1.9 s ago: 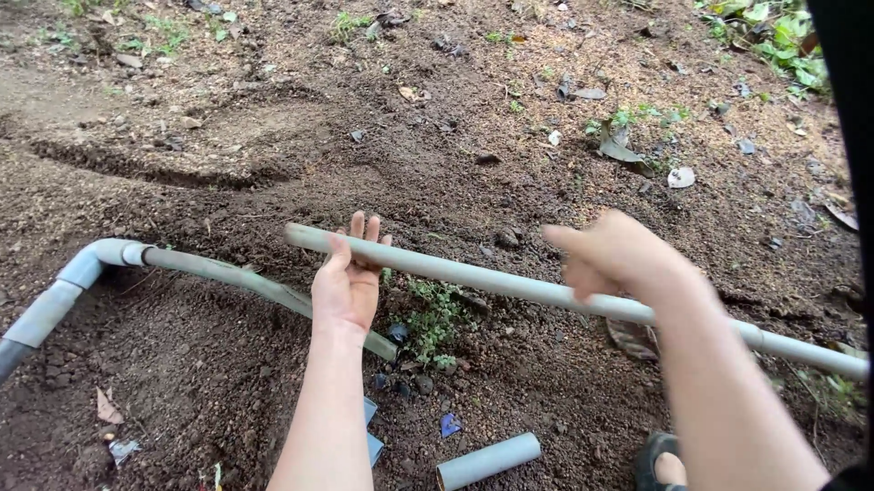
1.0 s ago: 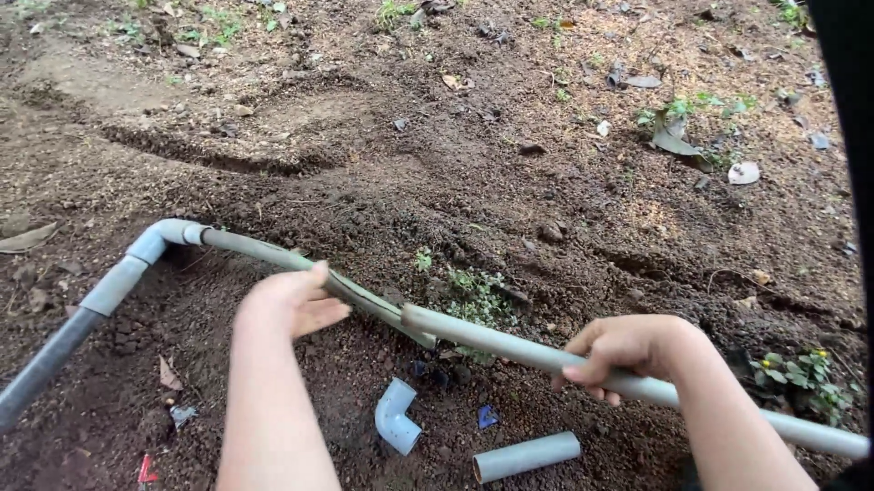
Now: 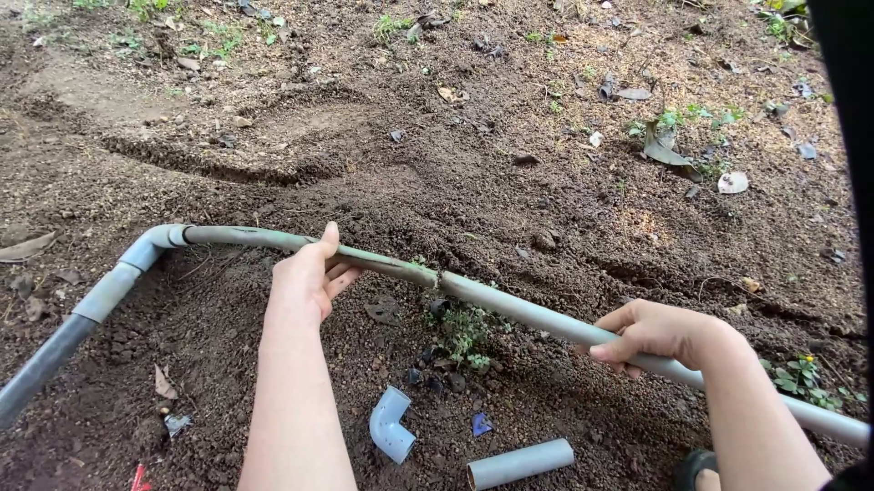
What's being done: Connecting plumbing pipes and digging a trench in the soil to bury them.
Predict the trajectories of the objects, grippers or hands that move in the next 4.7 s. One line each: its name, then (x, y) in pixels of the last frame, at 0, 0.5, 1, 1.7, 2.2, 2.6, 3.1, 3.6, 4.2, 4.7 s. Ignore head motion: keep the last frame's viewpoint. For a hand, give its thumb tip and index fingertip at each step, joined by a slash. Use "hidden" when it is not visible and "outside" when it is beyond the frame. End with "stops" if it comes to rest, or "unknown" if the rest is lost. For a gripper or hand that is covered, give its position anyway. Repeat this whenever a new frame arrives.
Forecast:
long light grey PVC pipe: (666, 367) (663, 331) (652, 323) stops
short green hose piece: (314, 247) (353, 248) (354, 259) (378, 293) (401, 280) (390, 256) (356, 283) (396, 272) (303, 360) hidden
left hand: (337, 229)/(334, 243) (394, 229)/(393, 241) (286, 231)/(325, 222) (302, 260)/(317, 252) (267, 250)/(287, 225) (226, 234)/(226, 202) (198, 250)/(182, 228) (213, 261)/(227, 235) outside unknown
right hand: (593, 361)/(583, 361) (579, 325)/(585, 296) (409, 283)/(410, 272) (418, 323)/(411, 331) (444, 300)/(434, 314) (456, 278)/(437, 278) (443, 300)/(434, 269) (449, 282)/(442, 258) (423, 351)/(400, 333) unknown

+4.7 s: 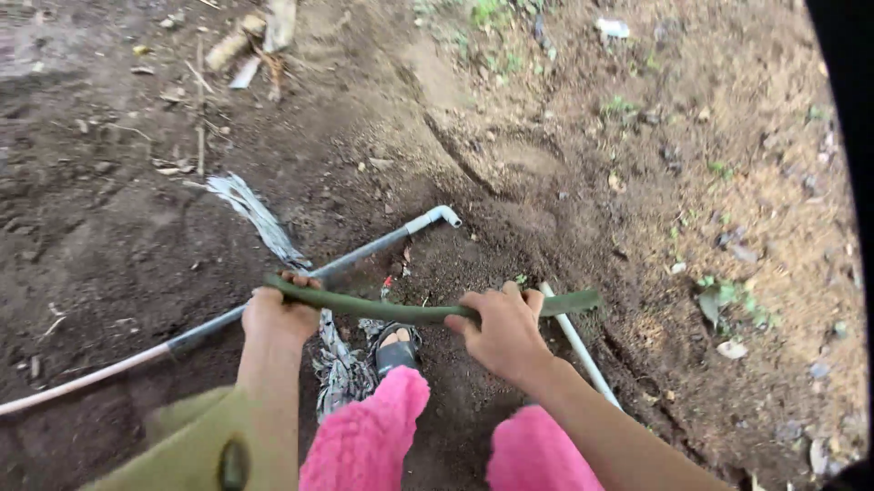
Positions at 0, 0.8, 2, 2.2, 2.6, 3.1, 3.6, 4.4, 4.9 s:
short green hose piece: (430, 315) outside outside outside outside outside hidden hidden hidden
left hand: (264, 292)/(280, 275) outside outside outside unknown
right hand: (452, 322)/(455, 315) outside outside outside outside unknown

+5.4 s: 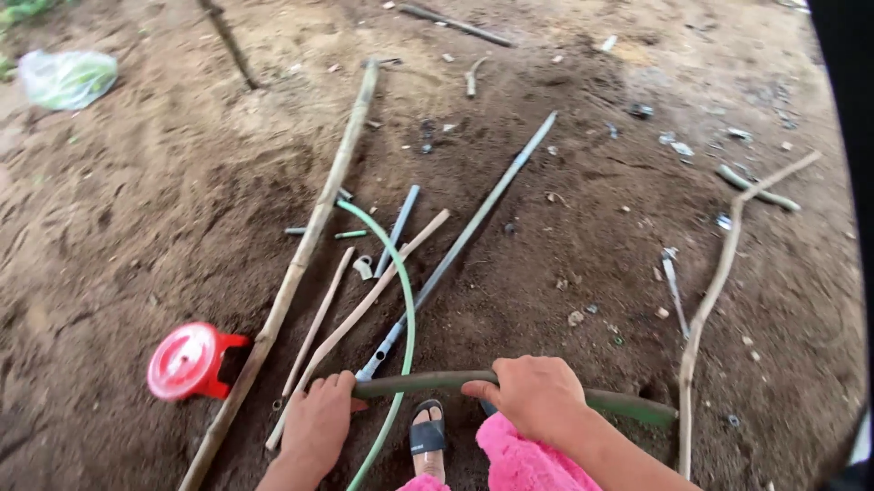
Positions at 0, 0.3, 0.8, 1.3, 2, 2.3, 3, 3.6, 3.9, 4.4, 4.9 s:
short green hose piece: (489, 382) (502, 361) (505, 321) (461, 365) (462, 396) (465, 393) outside outside outside hidden hidden
left hand: (361, 401)/(350, 401) (385, 419)/(374, 422) (408, 409)/(401, 418) (419, 399)/(415, 448) (416, 446)/outside outside outside outside outside outside unknown
right hand: (462, 384)/(510, 396) (475, 370)/(526, 367) (477, 303)/(523, 318) (459, 371)/(481, 354) (460, 408)/(496, 372) (464, 414)/(484, 384) outside outside outside unknown

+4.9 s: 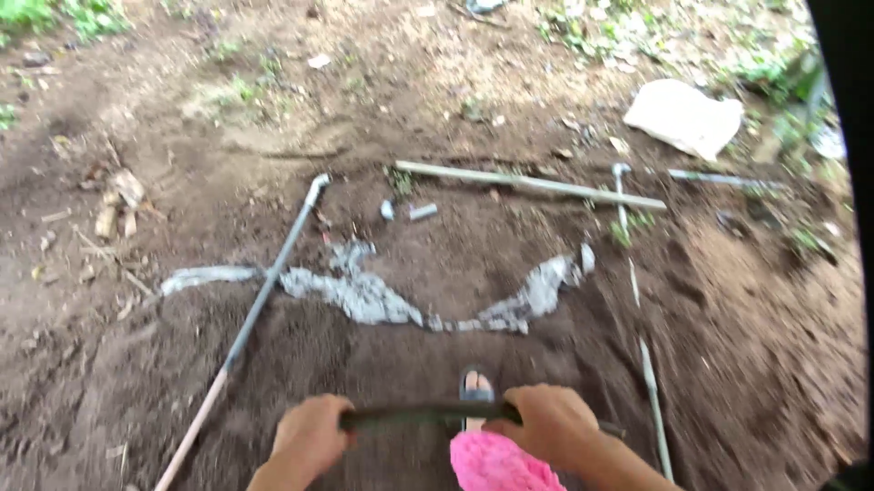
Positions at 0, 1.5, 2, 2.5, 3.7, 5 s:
long light grey PVC pipe: (530, 183) (530, 183) (530, 183) (478, 192) (490, 183) (490, 185)
short green hose piece: (457, 411) (430, 74) (355, 116) (355, 166) (364, 159) (363, 160)
left hand: (347, 437)/(355, 430) (425, 75)/(429, 84) (395, 118)/(397, 126) (388, 158)/(389, 163) (398, 147)/(394, 161) (399, 150)/(396, 162)
right hand: (484, 427)/(517, 426) (442, 65)/(439, 74) (431, 128)/(428, 133) (414, 167)/(412, 163) (416, 161)/(418, 158) (418, 165)/(419, 159)

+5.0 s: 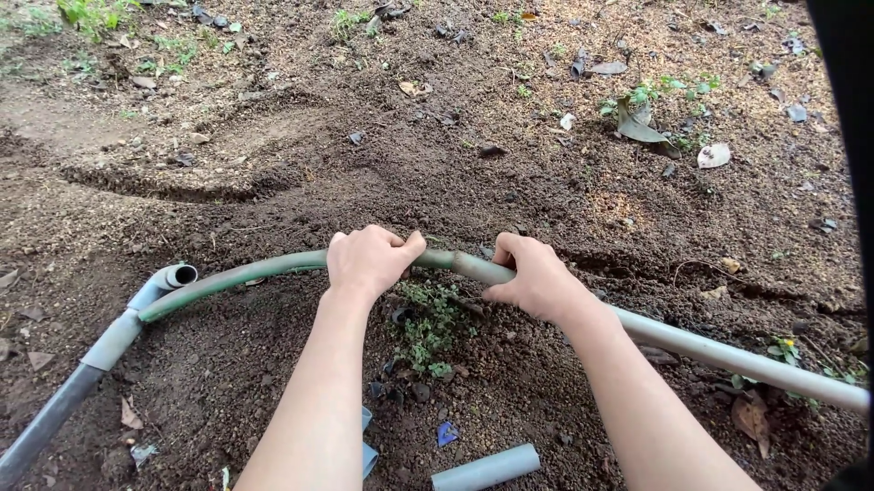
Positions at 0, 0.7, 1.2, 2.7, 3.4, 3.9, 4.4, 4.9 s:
long light grey PVC pipe: (669, 338) (725, 358) (708, 365) (687, 367) (682, 390) (698, 393) (671, 387) (674, 393)
short green hose piece: (294, 262) (298, 229) (302, 257) (267, 239) (262, 244) (274, 229) (271, 240) (294, 250)
left hand: (429, 236)/(414, 273) (470, 235)/(441, 273) (471, 254)/(447, 289) (282, 198)/(303, 219) (296, 213)/(293, 240) (309, 196)/(302, 244) (346, 220)/(341, 248) (371, 243)/(369, 256)
right hand: (489, 297)/(495, 274) (518, 305)/(512, 269) (501, 318)/(498, 288) (465, 326)/(488, 312) (509, 331)/(514, 340) (524, 338)/(532, 336) (509, 327)/(507, 331) (521, 337)/(525, 336)

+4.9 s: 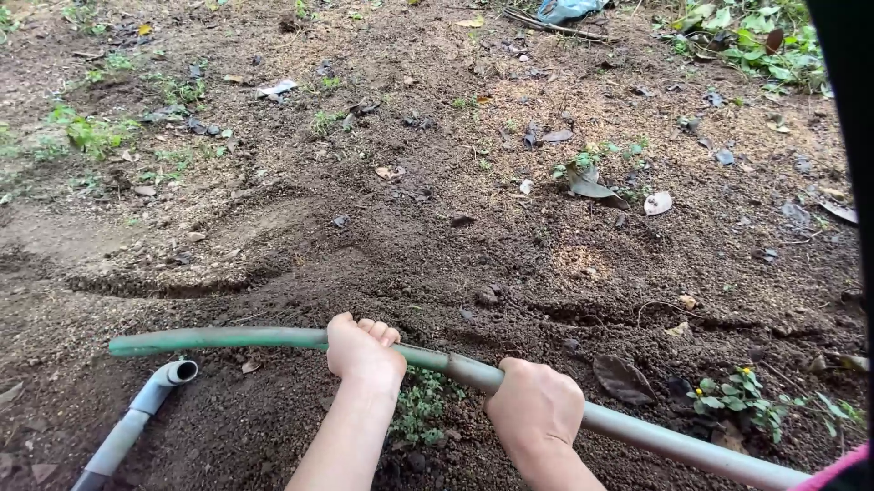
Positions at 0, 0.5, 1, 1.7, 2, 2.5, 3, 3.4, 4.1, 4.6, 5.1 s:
long light grey PVC pipe: (642, 434) (640, 438) (614, 445) (639, 436) (637, 424) (599, 441) (625, 449) (622, 447) (596, 436) (589, 450) (616, 460)
short green hose piece: (283, 337) (295, 337) (296, 344) (299, 340) (297, 356) (274, 344) (298, 349) (299, 348) (331, 355) (321, 372) (321, 370)
left hand: (354, 322)/(352, 334) (360, 313)/(354, 339) (360, 315)/(350, 352) (351, 310)/(343, 347) (357, 321)/(350, 360) (333, 314)/(332, 339) (358, 318)/(347, 357) (369, 323)/(362, 353) (388, 329)/(390, 344) (119, 456)/(98, 475) (128, 473)/(88, 472)
right hand: (499, 395)/(503, 394) (503, 398)/(500, 398) (490, 411)/(493, 404) (493, 397)/(488, 399) (464, 387)/(473, 397) (430, 406)/(466, 404) (486, 411)/(489, 403) (490, 407)/(490, 407) (455, 391)/(464, 391) (403, 406)/(438, 411) (400, 407)/(432, 408)

